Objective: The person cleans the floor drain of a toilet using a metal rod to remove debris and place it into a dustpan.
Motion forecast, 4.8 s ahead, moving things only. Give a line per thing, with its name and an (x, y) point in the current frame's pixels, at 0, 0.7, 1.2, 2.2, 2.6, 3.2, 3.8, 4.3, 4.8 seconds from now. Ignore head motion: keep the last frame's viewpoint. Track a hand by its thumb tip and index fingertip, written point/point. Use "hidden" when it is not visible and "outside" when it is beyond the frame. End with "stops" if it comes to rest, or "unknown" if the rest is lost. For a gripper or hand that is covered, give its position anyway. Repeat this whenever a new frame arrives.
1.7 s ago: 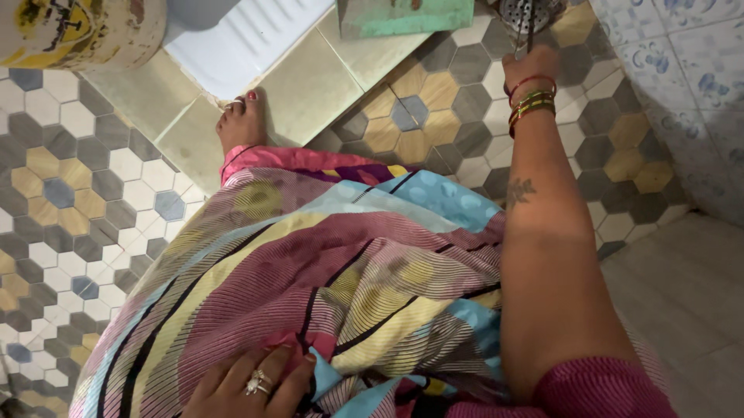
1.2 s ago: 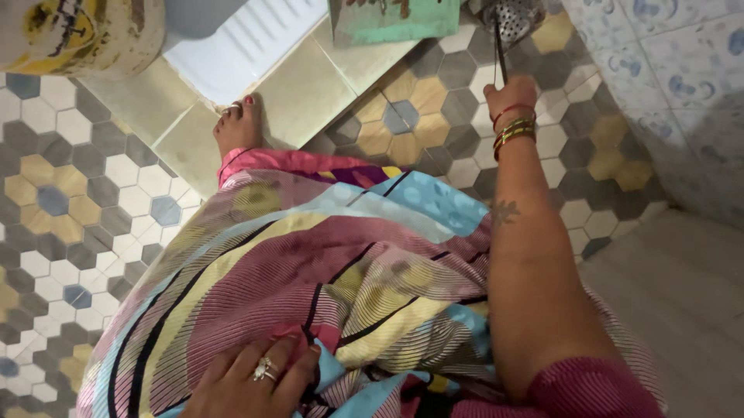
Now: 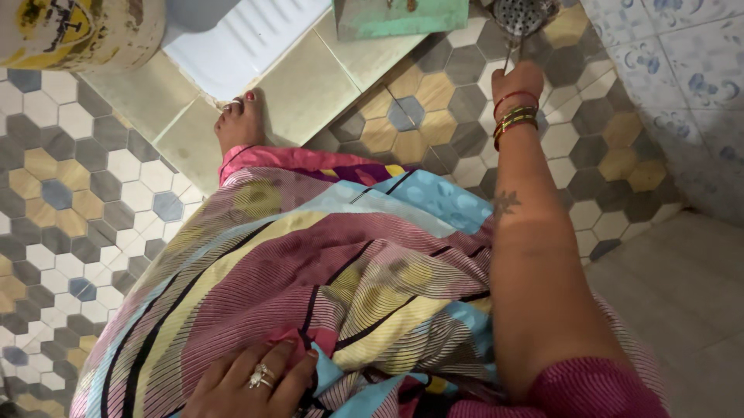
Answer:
long metal tongs: (513, 56) (501, 62) (508, 59) (494, 61) (492, 59) (496, 57) (490, 63) (488, 70) (488, 74)
right hand: (501, 70)/(513, 77) (476, 79)/(490, 87) (488, 70)/(498, 78) (473, 80)/(480, 90) (480, 73)/(480, 87) (487, 76)/(489, 88) (477, 86)/(491, 93) (490, 94)/(494, 75) (481, 105)/(490, 84)

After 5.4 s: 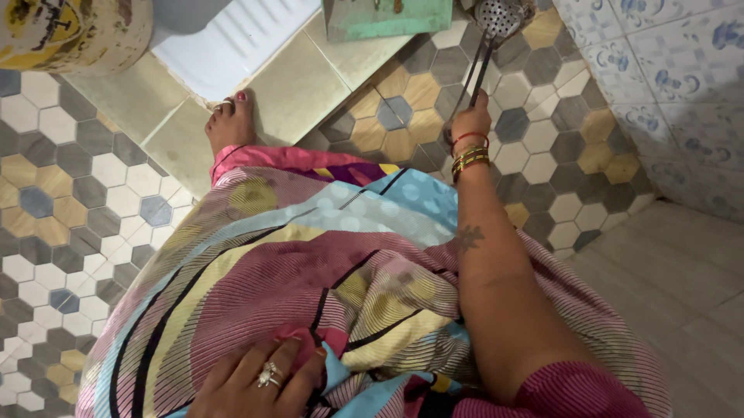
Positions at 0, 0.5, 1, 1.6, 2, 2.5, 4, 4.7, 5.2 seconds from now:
long metal tongs: (477, 77) (478, 78) (467, 89) (487, 78) (489, 68) (486, 68) (393, 48) (388, 57) (386, 59)
left hand: (302, 385)/(311, 353) (298, 386)/(310, 354) (293, 402)/(315, 359) (294, 399)/(312, 360) (297, 397)/(315, 358) (297, 399)/(314, 359) (293, 411)/(310, 367) stops
right hand: (472, 106)/(480, 84) (467, 116)/(478, 94) (461, 124)/(467, 106) (490, 106)/(494, 85) (484, 94)/(505, 76) (483, 98)/(495, 89) (396, 100)/(409, 63) (390, 105)/(403, 73) (389, 107)/(401, 77)

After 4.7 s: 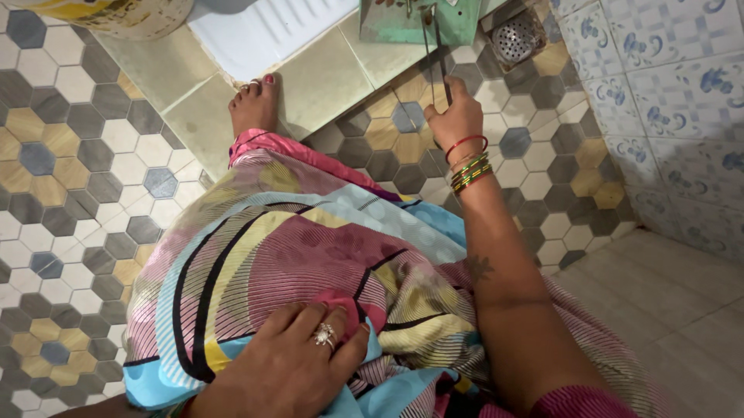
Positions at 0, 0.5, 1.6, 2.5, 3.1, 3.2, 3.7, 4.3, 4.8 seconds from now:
long metal tongs: (435, 60) (433, 62) (409, 43) (389, 44) (391, 43) (395, 42) (398, 43) (409, 33) (415, 32)
right hand: (428, 105)/(446, 77) (427, 107)/(442, 82) (407, 88)/(425, 54) (385, 87)/(399, 69) (386, 85)/(405, 65) (390, 83)/(407, 62) (390, 86)/(411, 72) (401, 74)/(417, 57) (406, 77)/(423, 60)

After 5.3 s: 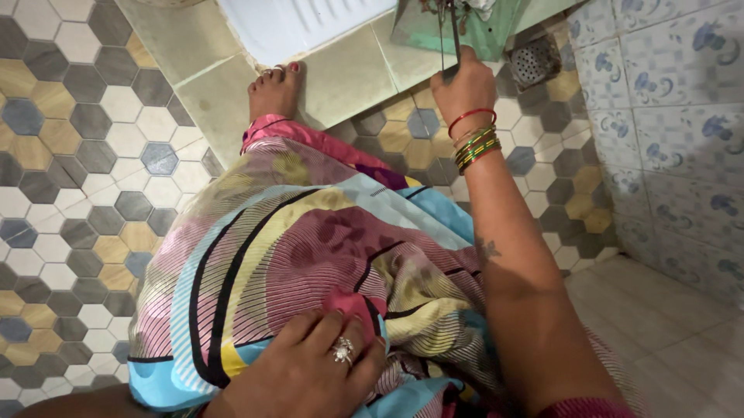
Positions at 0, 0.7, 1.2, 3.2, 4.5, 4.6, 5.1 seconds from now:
long metal tongs: (449, 35) (443, 24) (440, 16) hidden (630, 32) (629, 23) (559, 50)
left hand: (358, 381)/(373, 342) (357, 374)/(369, 338) (356, 377)/(369, 337) (414, 181)/(417, 142) (488, 263)/(480, 210) (487, 260)/(481, 209) (483, 249)/(481, 205)
right hand: (438, 72)/(454, 56) (432, 51)/(450, 42) (432, 51)/(445, 47) (365, 131)/(379, 110) (565, 82)/(555, 71) (564, 82)/(551, 73) (538, 80)/(513, 80)

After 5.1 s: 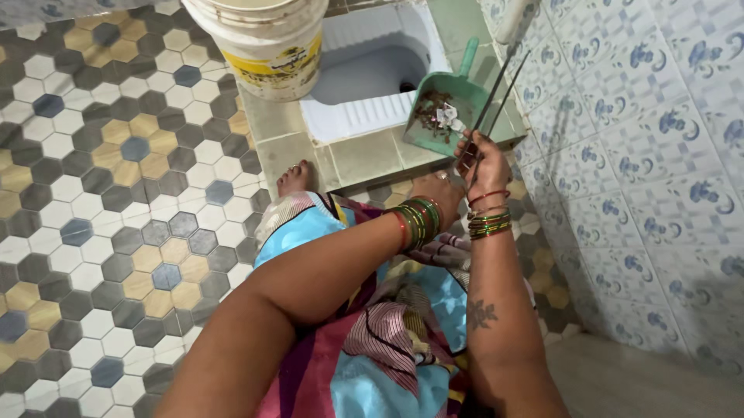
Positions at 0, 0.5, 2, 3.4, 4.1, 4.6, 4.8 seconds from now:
long metal tongs: (486, 116) (484, 114) (490, 132) (487, 132) (489, 140) (528, 172) (561, 206)
left hand: (456, 218)/(455, 194) (455, 226)/(452, 192) (457, 227)/(452, 204) (466, 204)/(452, 197) (473, 199)/(456, 195) (486, 215)/(488, 174) (461, 190)/(458, 171)
right hand: (479, 133)/(468, 135) (475, 133)/(468, 134) (468, 140)/(455, 144) (478, 137)/(463, 135) (493, 137)/(470, 134) (552, 149)/(547, 151) (543, 218)/(545, 217)

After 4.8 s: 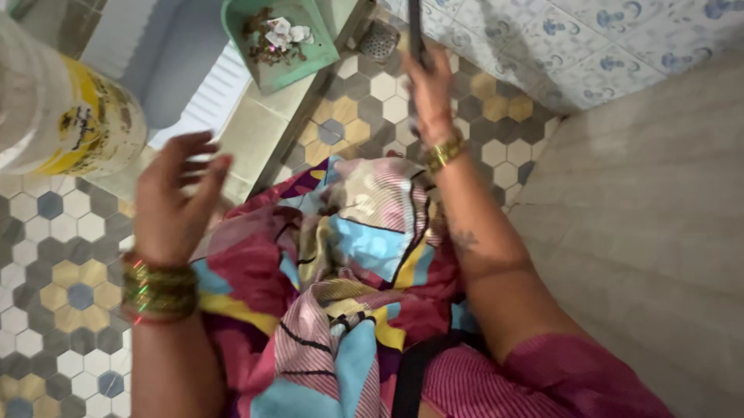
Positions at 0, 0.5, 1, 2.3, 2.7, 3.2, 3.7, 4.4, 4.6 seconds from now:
long metal tongs: (415, 29) (501, 139) (507, 140) stops
left hand: (224, 163)/(208, 141) (184, 165)/(178, 163) (172, 166)/(166, 165) (174, 172)/(160, 167) (177, 176)/(164, 172) (169, 183)/(156, 178) (168, 188)/(155, 184) (159, 198)/(151, 191) (161, 201)/(151, 193)
right hand: (407, 60)/(413, 55) (494, 159)/(501, 161) (498, 160)/(508, 161) (495, 167)/(500, 165) stops

